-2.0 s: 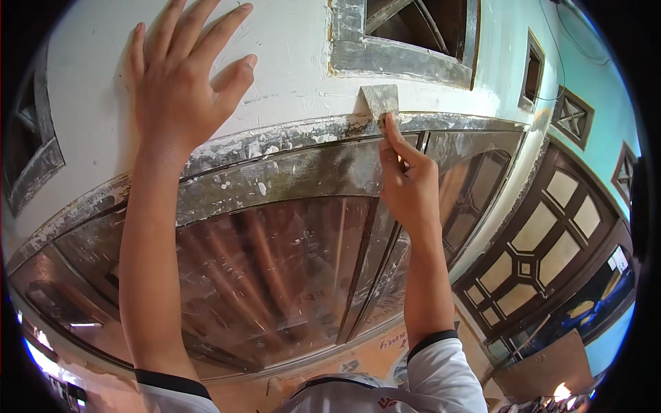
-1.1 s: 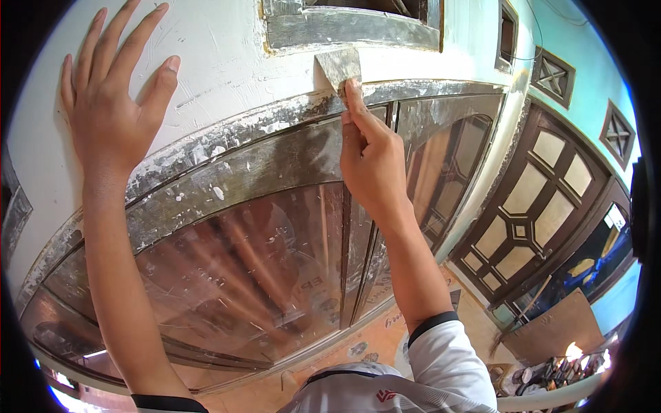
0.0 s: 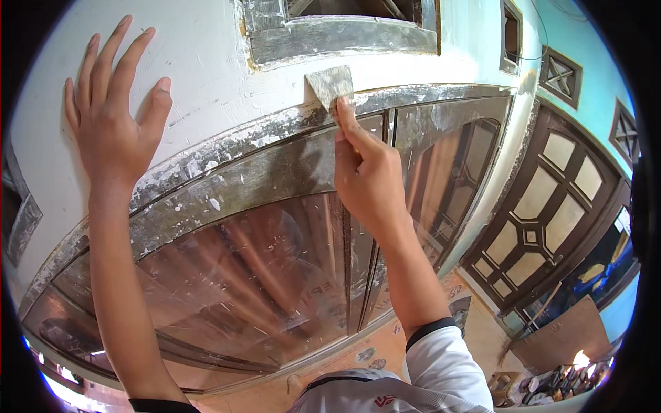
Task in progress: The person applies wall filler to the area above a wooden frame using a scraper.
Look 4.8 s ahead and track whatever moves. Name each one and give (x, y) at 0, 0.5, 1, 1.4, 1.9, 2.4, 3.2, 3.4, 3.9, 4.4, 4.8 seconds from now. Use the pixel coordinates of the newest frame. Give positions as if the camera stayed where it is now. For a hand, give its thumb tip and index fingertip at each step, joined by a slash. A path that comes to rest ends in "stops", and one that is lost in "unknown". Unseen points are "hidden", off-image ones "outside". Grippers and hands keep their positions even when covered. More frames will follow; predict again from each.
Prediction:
metal scraper with yellow handle: (338, 99) (335, 107) (334, 99) (330, 113) (324, 96) (318, 97) (305, 108) (308, 109) (291, 99) (291, 111) (297, 114)
right hand: (342, 146)/(338, 102) (340, 143)/(338, 102) (335, 139)/(333, 100) (332, 147)/(330, 110) (328, 141)/(326, 98) (321, 142)/(317, 100) (312, 150)/(304, 108) (312, 153)/(304, 110) (300, 146)/(292, 105) (300, 157)/(291, 118) (302, 159)/(294, 119)

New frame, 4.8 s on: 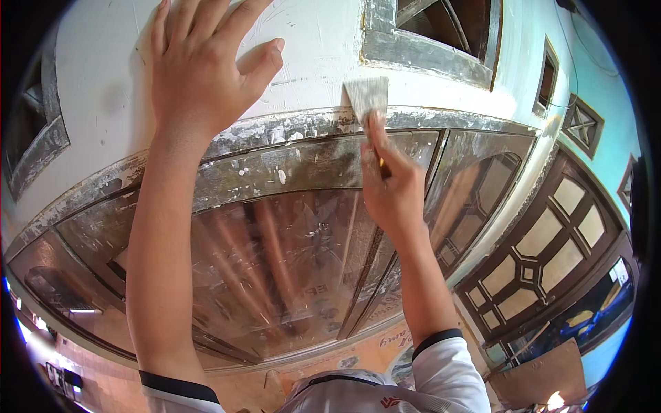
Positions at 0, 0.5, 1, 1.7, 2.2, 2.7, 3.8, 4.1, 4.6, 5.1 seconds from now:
metal scraper with yellow handle: (371, 112) (365, 124) (359, 108) (358, 124) (363, 97) (362, 91) (361, 101) (347, 115) (334, 128) (315, 111)
left hand: (263, 42)/outside (263, 42)/outside (219, 69)/(231, 14) (159, 87)/(170, 36) (154, 82)/(164, 33) (154, 82)/(165, 33) (156, 84)/(164, 39) (149, 81)/(159, 36) (153, 82)/(160, 37) (157, 79)/(165, 36)
right hand: (365, 154)/(368, 115) (360, 164)/(360, 124) (356, 152)/(359, 112) (353, 162)/(356, 122) (359, 139)/(362, 104) (357, 136)/(361, 98) (359, 134)/(362, 111) (349, 155)/(350, 124) (333, 161)/(334, 123) (314, 153)/(313, 133)

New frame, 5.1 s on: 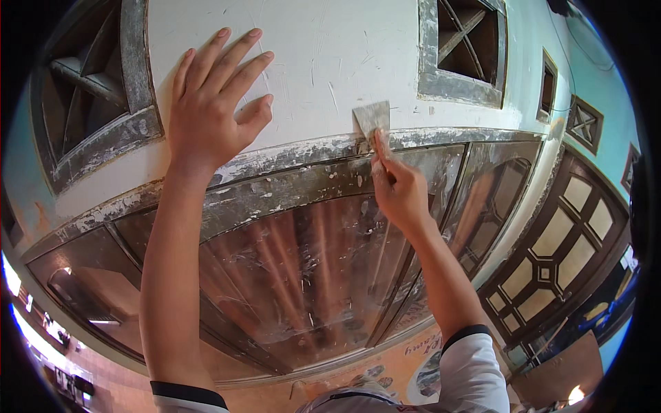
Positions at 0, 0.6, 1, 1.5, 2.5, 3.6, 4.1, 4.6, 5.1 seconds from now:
metal scraper with yellow handle: (375, 129) (358, 124) (349, 118) (341, 134) (316, 108) (234, 157) (233, 201) (247, 170) (249, 180)
left hand: (256, 91)/(267, 56) (250, 88)/(260, 60) (244, 88)/(256, 64) (239, 84)/(257, 63) (286, 121)/(274, 86) (243, 209)/(208, 183) (215, 207)/(143, 182) (255, 190)/(174, 146) (255, 205)/(180, 174)
right hand: (375, 162)/(373, 147) (358, 161)/(355, 135) (350, 159)/(346, 131) (342, 166)/(341, 135) (308, 155)/(312, 115) (247, 202)/(238, 182) (279, 142)/(277, 130) (323, 42)/(325, 32) (327, 41)/(332, 33)

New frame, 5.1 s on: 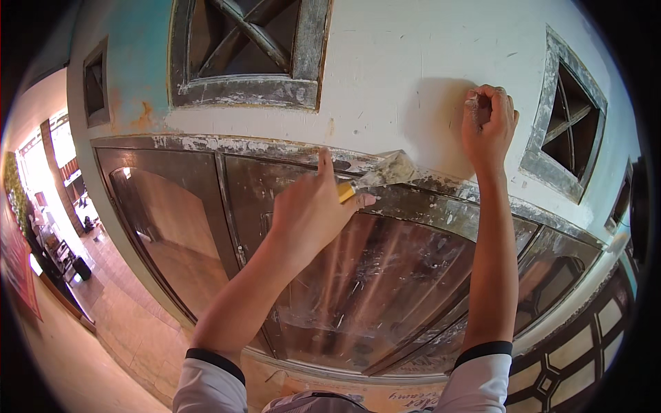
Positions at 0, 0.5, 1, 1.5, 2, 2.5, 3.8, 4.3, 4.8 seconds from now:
metal scraper with yellow handle: (372, 180) (309, 163) (306, 166) (307, 159) (310, 163) (311, 161) (314, 155) (322, 148) (326, 157)
left hand: (368, 202)/(314, 147) (300, 192)/(288, 174) (300, 199)/(300, 186) (299, 193)/(304, 172) (308, 196)/(312, 169) (309, 192)/(310, 167) (312, 192)/(315, 157) (314, 192)/(320, 158) (323, 191)/(327, 158)
right hand: (469, 96)/(475, 92) (472, 99)/(478, 96) (473, 101)/(478, 98) (473, 102)/(478, 98) (473, 102)/(477, 98) (447, 101)/(453, 62) (417, 66)/(420, 27) (418, 65)/(424, 26) (420, 64)/(432, 30)

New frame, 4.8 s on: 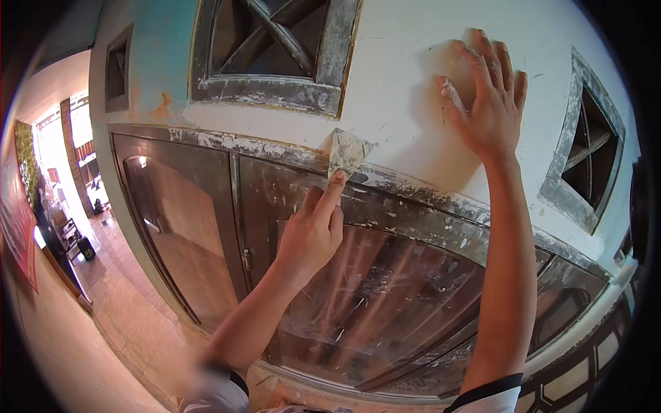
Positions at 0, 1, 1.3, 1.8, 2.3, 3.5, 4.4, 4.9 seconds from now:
metal scraper with yellow handle: (342, 167) (359, 140) (351, 166) (371, 143) (375, 138) (372, 143) (361, 149) (354, 132)
left hand: (336, 202)/(343, 168) (346, 184)/(355, 151) (342, 201)/(350, 168) (355, 187)/(364, 155) (360, 184)/(372, 150) (360, 185)/(367, 159) (350, 186)/(356, 165) (345, 172)/(350, 147)

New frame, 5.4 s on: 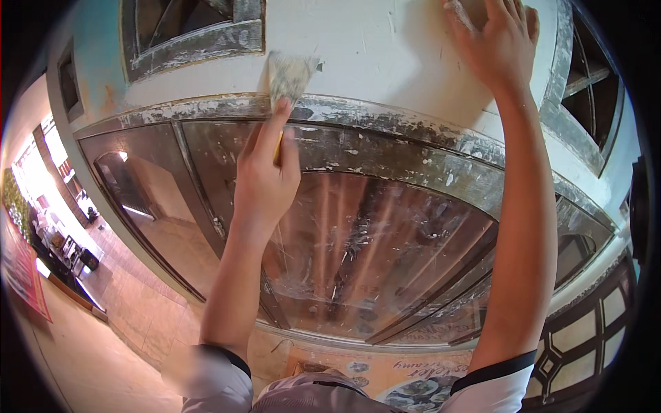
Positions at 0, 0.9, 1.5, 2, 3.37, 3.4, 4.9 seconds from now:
metal scraper with yellow handle: (286, 95) (295, 102) (299, 64) (310, 53) (318, 105) (317, 113) (247, 119)
left hand: (290, 131)/(288, 106) (292, 135)/(293, 106) (293, 106)/(298, 73) (308, 103)/(311, 68) (315, 141)/(318, 110) (315, 146)/(316, 117) (252, 150)/(248, 126)

